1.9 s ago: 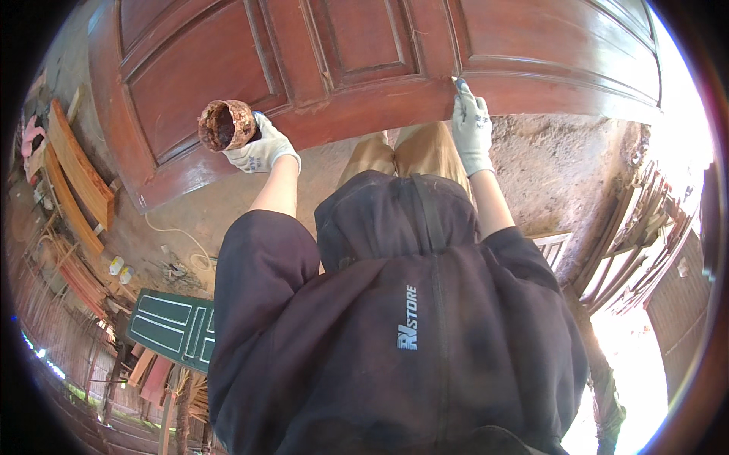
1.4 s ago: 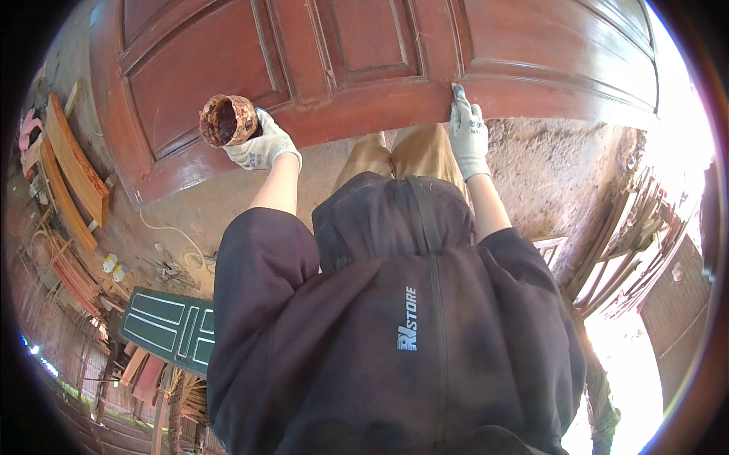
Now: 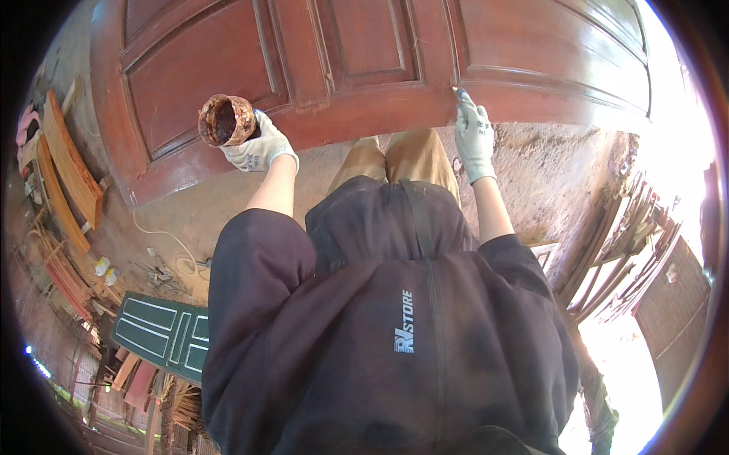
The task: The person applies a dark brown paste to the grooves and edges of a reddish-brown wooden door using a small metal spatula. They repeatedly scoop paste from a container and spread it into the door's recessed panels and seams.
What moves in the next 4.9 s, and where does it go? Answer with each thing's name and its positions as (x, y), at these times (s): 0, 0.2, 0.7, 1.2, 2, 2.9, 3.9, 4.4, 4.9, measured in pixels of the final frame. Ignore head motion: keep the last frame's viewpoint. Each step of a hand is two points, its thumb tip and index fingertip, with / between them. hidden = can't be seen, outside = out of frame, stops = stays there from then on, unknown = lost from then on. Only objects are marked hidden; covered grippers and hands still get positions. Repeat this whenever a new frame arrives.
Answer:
round paste-crusted container: (227, 121) (228, 119) (228, 119) (228, 116) (357, 118) (356, 148) (346, 153) (348, 145) (354, 145)
small metal spatula: (458, 93) (456, 93) (458, 88) (470, 139) (445, 130) hidden (447, 117) hidden hidden
left hand: (261, 112)/(218, 140) (262, 112)/(220, 139) (260, 113)/(218, 138) (259, 109)/(221, 132) (374, 138)/(317, 102) (370, 165)/(335, 133) (364, 173)/(317, 138) (368, 168)/(321, 132) (372, 170)/(324, 134)
right hand: (459, 108)/(461, 89) (454, 109)/(455, 90) (455, 108)/(455, 87) (456, 147)/(466, 131) (460, 148)/(445, 134) (387, 161)/(384, 148) (448, 145)/(447, 123) (470, 159)/(471, 149) (484, 126)/(486, 115)

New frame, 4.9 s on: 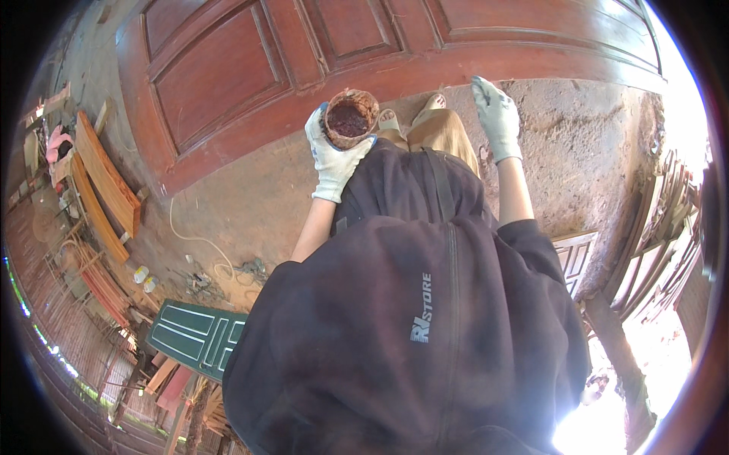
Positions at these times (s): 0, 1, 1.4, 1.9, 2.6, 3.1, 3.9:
round paste-crusted container: (350, 117) (350, 123) (348, 120) (356, 121) (372, 125) stops
small metal spatula: hidden hidden hidden (471, 93) hidden hidden (398, 118)
left hand: (371, 140)/(320, 109) (370, 145)/(319, 115) (369, 142)/(320, 110) (375, 142)/(325, 110) (393, 148)/(361, 106) (394, 143)/(358, 104) (387, 140)/(341, 104)
right hand: (474, 84)/(475, 75) (505, 118)/(507, 116) (487, 91)/(485, 82) (489, 107)/(478, 99) (388, 133)/(385, 122) (393, 122)/(397, 115) (415, 117)/(411, 113)

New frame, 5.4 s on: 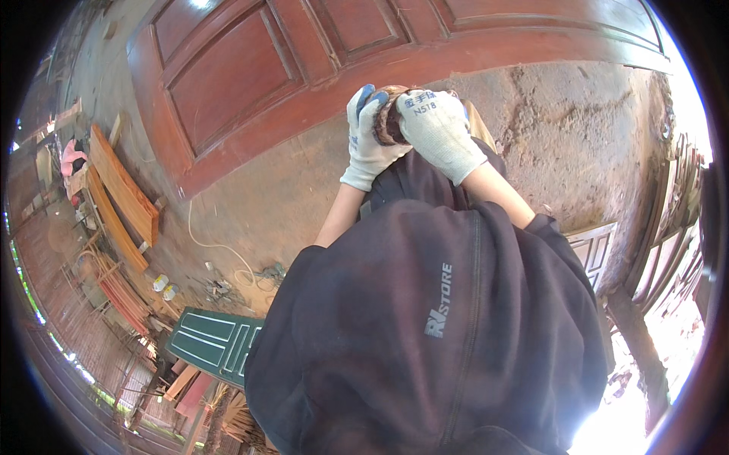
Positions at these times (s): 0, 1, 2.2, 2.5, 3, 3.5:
round paste-crusted container: (392, 115) (333, 99) (236, 129) stops
left hand: (416, 138)/(381, 96) (356, 111)/(305, 94) (255, 115)/(230, 142) stops
right hand: (404, 117)/(410, 113) (462, 101)/(457, 97) (448, 64)/(432, 49) stops

